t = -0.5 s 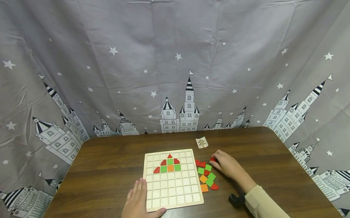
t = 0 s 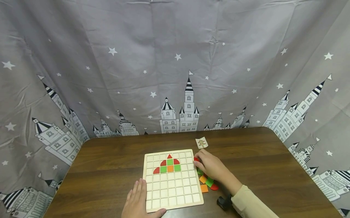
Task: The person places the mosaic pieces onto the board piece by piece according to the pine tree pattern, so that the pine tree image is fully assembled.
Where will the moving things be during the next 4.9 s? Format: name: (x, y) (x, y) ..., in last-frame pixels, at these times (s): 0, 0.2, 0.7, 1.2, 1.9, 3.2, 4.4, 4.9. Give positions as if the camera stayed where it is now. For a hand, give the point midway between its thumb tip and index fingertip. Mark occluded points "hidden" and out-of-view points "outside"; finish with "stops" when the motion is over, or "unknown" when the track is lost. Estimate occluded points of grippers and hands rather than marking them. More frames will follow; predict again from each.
red quarter-circle mosaic piece: (196, 159) (188, 162) (184, 166) stops
red quarter-circle mosaic piece: hidden hidden hidden hidden hidden (203, 164) (208, 157) (210, 156)
right hand: (188, 161) (180, 163) (175, 167) (174, 168) (176, 168) (197, 164) (200, 158) (203, 155)

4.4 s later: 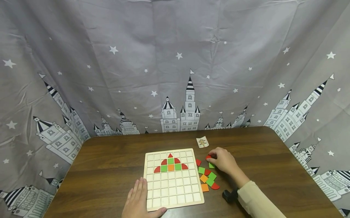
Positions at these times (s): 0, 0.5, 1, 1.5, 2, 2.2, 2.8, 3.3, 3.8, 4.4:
red quarter-circle mosaic piece: (209, 157) (211, 156) (208, 156) (178, 166) (164, 174) stops
right hand: (201, 157) (204, 155) (201, 157) (171, 166) (159, 174) (158, 175) (157, 175) (157, 177) (164, 173) (199, 162)

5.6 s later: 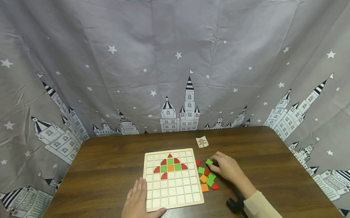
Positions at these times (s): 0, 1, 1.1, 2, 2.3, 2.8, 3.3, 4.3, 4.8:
green square mosaic piece: (209, 162) (171, 173) stops
right hand: (202, 163) (166, 173) (166, 175) (164, 177) (165, 176) (168, 173) (188, 160) (193, 161) (196, 162)

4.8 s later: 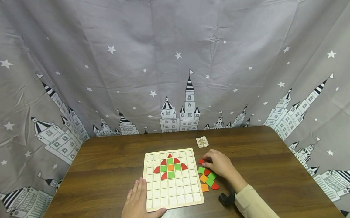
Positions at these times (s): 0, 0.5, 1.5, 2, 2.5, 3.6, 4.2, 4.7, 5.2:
red quarter-circle mosaic piece: (202, 162) (203, 162) (184, 169) (178, 173) stops
red quarter-circle mosaic piece: (207, 172) (207, 172) (207, 172) (207, 172) (207, 172) hidden (207, 172) (208, 168) (208, 165)
right hand: (196, 162) (195, 162) (176, 169) (169, 175) (169, 175) (191, 166) (198, 168) (201, 164) (201, 164)

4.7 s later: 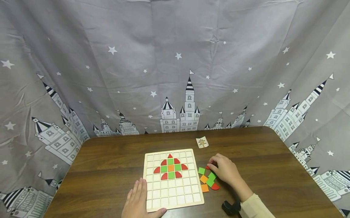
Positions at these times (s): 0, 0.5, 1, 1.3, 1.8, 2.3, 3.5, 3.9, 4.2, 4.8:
red quarter-circle mosaic piece: (208, 168) (208, 165) (210, 166) (211, 166) (211, 165) (196, 165) (157, 186) stops
right hand: (201, 165) (201, 165) (202, 164) (203, 164) (204, 165) (190, 166) (151, 185) stops

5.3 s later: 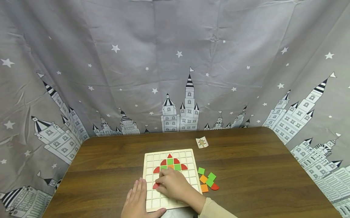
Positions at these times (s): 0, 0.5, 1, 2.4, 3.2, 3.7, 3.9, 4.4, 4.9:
green square mosaic piece: (212, 177) (212, 177) (212, 175) (214, 172) (213, 170) (211, 169) (199, 168) (168, 180) (164, 183)
right hand: (150, 185) (163, 177) (196, 170) (206, 172) (205, 171) (202, 171) (191, 170) (161, 181) (156, 184)

